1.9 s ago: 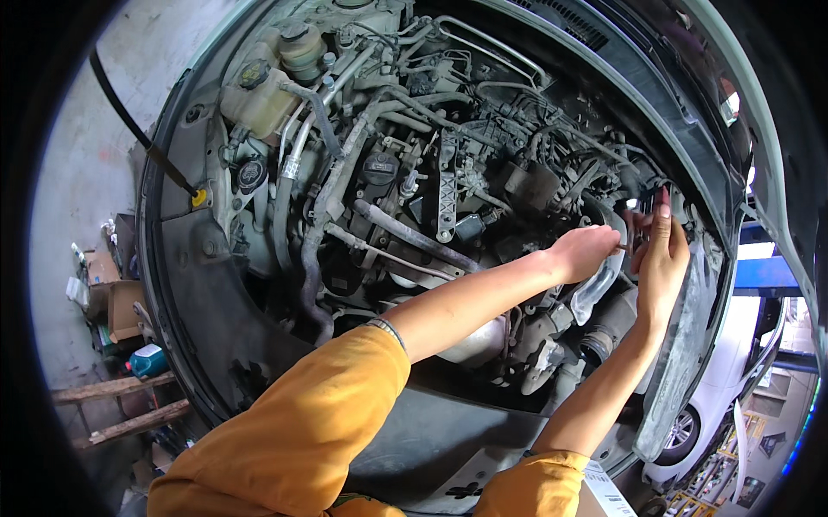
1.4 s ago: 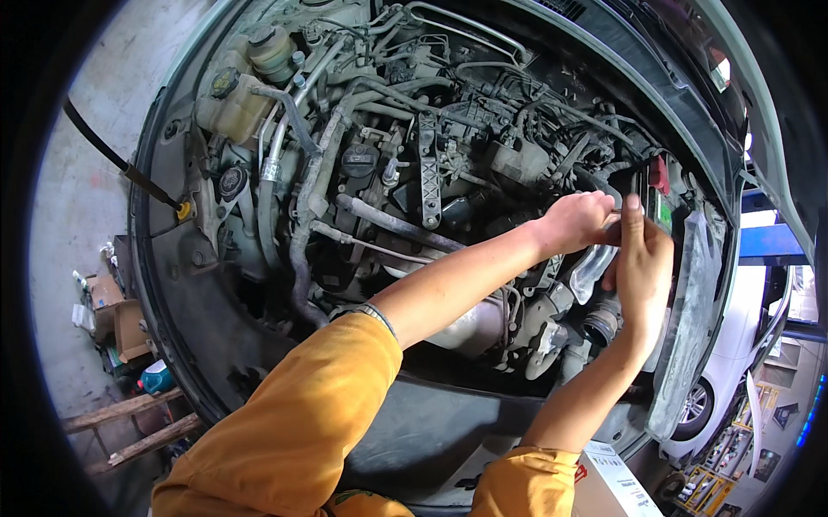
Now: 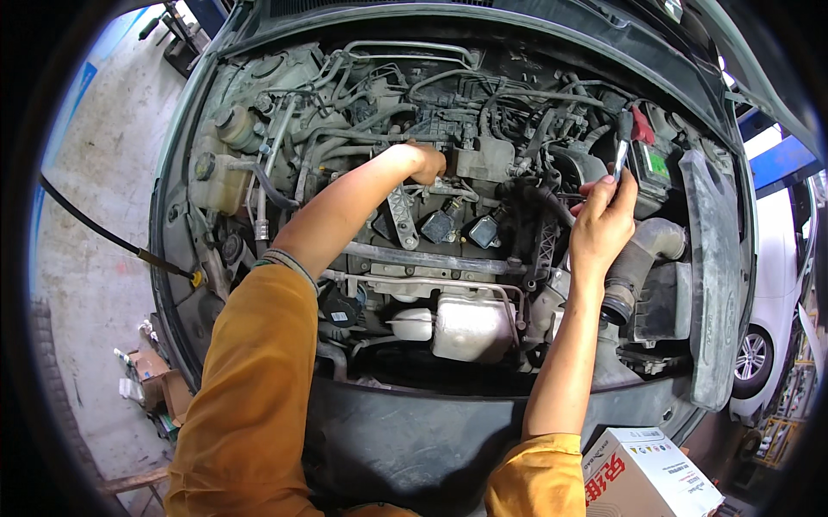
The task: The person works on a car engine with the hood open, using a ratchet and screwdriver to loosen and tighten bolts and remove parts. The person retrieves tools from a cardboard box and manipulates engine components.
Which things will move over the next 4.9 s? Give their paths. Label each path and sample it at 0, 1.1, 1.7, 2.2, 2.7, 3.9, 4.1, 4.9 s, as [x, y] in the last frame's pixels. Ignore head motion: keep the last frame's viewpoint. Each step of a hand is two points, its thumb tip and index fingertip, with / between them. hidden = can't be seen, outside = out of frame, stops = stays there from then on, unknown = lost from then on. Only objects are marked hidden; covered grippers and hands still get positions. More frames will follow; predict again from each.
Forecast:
crumpled white wad of paper: hidden hidden [437, 140] [387, 129] [174, 417] [228, 437] [197, 397] hidden
left hand: [423, 180]/[442, 178] [431, 189]/[441, 176] [430, 144]/[432, 139] [365, 136]/[376, 129] [173, 429]/[171, 412] [228, 445]/[225, 436] [195, 406]/[194, 403] [272, 443]/[273, 439]
right hand: [605, 177]/[611, 167] [605, 179]/[611, 170] [606, 179]/[611, 172] [615, 163]/[613, 165] [623, 178]/[644, 170] [283, 458]/[288, 440] [242, 431]/[250, 417] [212, 473]/[215, 466]

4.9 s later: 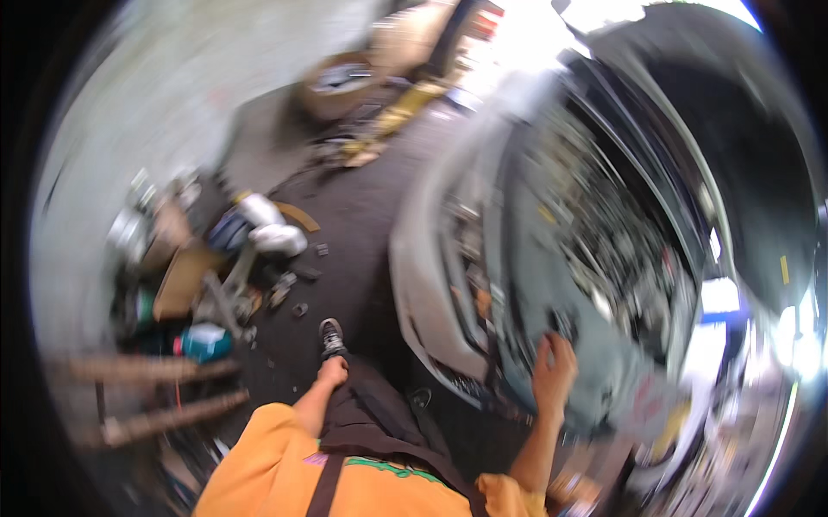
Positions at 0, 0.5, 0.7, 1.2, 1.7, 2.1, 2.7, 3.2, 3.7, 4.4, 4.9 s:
ratchet wrench with extension bar: hidden [672, 271] [672, 271] [672, 271] [673, 258] [667, 271] [666, 264] [667, 269] [664, 269] [648, 260] [661, 268]
left hand: [346, 370]/[344, 367] [437, 344]/[442, 333] [559, 358]/[563, 352] [614, 338]/[618, 331] [647, 285]/[650, 273] [652, 267]/[649, 264] [651, 271]/[647, 268] [650, 276]/[646, 274] [649, 278]/[646, 273] [633, 267]/[636, 265] [632, 272]/[631, 261]
right hand: [547, 342]/[548, 336] [590, 412]/[588, 408] [607, 400]/[606, 395] [661, 344]/[659, 339] [671, 252]/[676, 259] [665, 259]/[661, 267] [670, 263]/[665, 274] [675, 261]/[668, 271] [677, 260]/[663, 271] [658, 269]/[658, 262] [672, 272]/[666, 262]

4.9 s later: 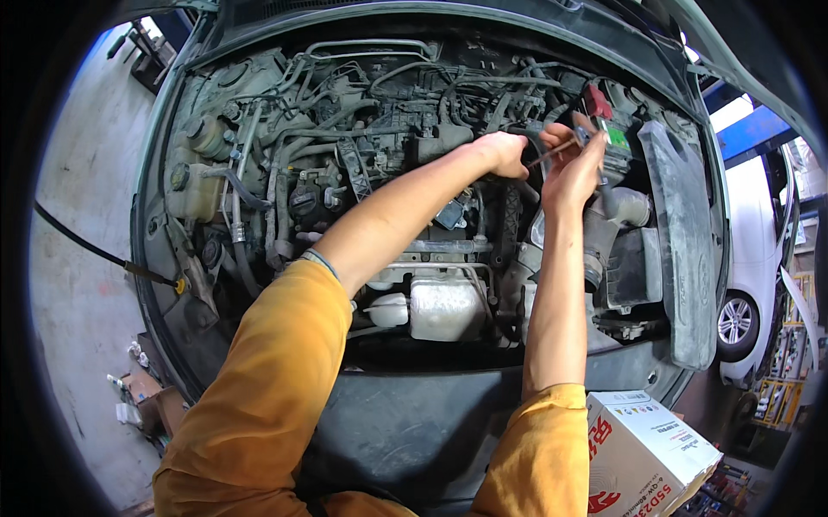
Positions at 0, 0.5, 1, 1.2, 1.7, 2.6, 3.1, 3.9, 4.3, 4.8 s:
ratchet wrench with extension bar: [578, 136] [547, 122] [579, 164] [594, 173] [534, 128] [588, 136] [525, 115] [573, 163] [574, 146] [582, 179]
left hand: [524, 177]/[519, 153] [519, 165]/[523, 165] [511, 166]/[518, 163] [520, 166]/[523, 162] [516, 162]/[520, 153] [529, 171]/[529, 153] [534, 168]/[534, 154] [532, 166]/[521, 164] [538, 164]/[525, 162] [545, 162]/[532, 159]
right hand: [600, 134]/[574, 118] [567, 126]/[561, 109] [585, 124]/[575, 120] [594, 127]/[577, 120] [539, 126]/[531, 111] [592, 124]/[583, 111] [550, 120]/[537, 102] [578, 125]/[571, 106] [566, 118]/[545, 125] [588, 134]/[588, 122]

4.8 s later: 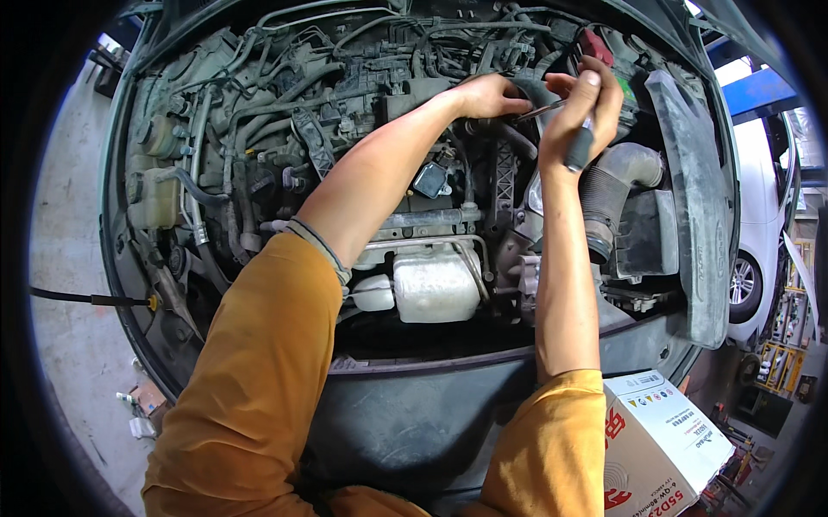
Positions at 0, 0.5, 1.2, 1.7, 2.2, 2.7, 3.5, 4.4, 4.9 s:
ratchet wrench with extension bar: [582, 129] [581, 101] [587, 106] [577, 104] [586, 108] [580, 103] hidden [361, 468] [361, 468]
left hand: [533, 111]/[517, 108] [533, 113]/[513, 112] [502, 116]/[497, 93] [464, 161]/[482, 150] [487, 112]/[493, 80] [496, 111]/[497, 102] [487, 106]/[481, 95] [247, 389]/[259, 362] [481, 142]/[491, 116]
right hand: [586, 74]/[585, 60] [578, 60]/[543, 59] [603, 72]/[583, 70] [587, 67]/[565, 64] [602, 74]/[581, 66] [601, 65]/[573, 59] [663, 37]/[632, 6] [364, 428]/[382, 428] [517, 112]/[527, 99]

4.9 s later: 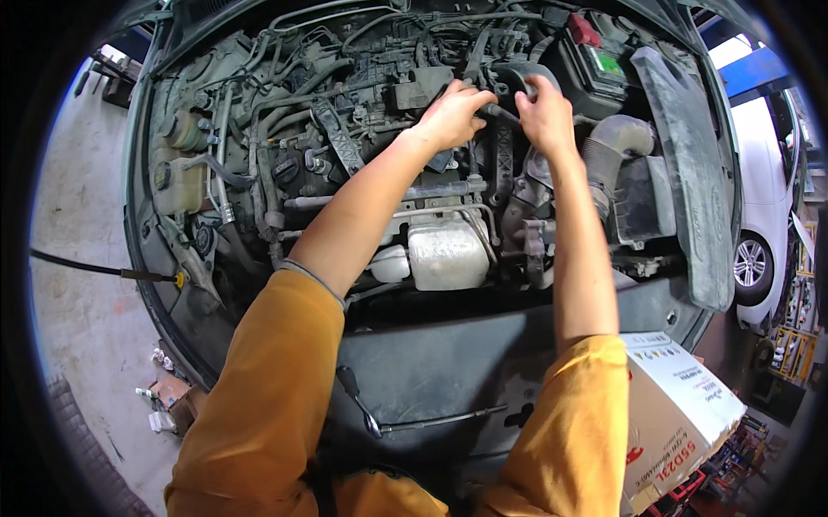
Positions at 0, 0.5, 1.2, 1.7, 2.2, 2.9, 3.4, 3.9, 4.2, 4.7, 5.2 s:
left hand: [486, 121]/[494, 97] [476, 127]/[485, 108] [457, 124]/[479, 116] [466, 117]/[485, 112] [492, 134]/[484, 116] [493, 85]/[493, 75] [504, 105]/[499, 93] [484, 105]/[485, 104] [492, 101]/[491, 98] [498, 86]/[482, 93] [537, 77]/[497, 104]
right hand: [516, 92]/[526, 81] [494, 96]/[493, 87] [494, 90]/[493, 82] [495, 86]/[494, 78] [492, 84]/[493, 76] [502, 87]/[504, 79] [525, 74]/[524, 76] [505, 105]/[502, 101] [509, 111]/[501, 103] [496, 98]/[497, 100] [488, 101]/[488, 100]

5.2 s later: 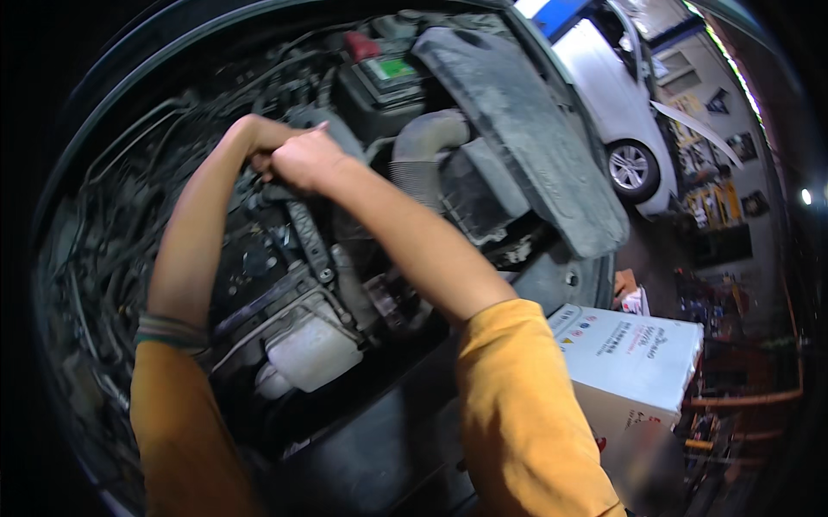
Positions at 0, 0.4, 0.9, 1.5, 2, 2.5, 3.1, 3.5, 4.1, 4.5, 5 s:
left hand: [326, 125]/[300, 172] [333, 134]/[299, 164] [292, 156]/[287, 160] [295, 160]/[288, 165] [296, 139]/[295, 150] [318, 109]/[307, 154] [324, 114]/[316, 143] [324, 112]/[315, 146] [324, 114]/[314, 148] [331, 115]/[319, 138] [333, 113]/[319, 154]
right hand: [286, 176]/[288, 174] [304, 177]/[303, 172] [262, 174]/[269, 172] [289, 180]/[290, 178] [287, 174]/[297, 160] [303, 164]/[299, 158] [297, 167]/[304, 155] [300, 165]/[307, 154] [298, 167]/[302, 155] [313, 174]/[311, 170] [311, 170]/[316, 169]

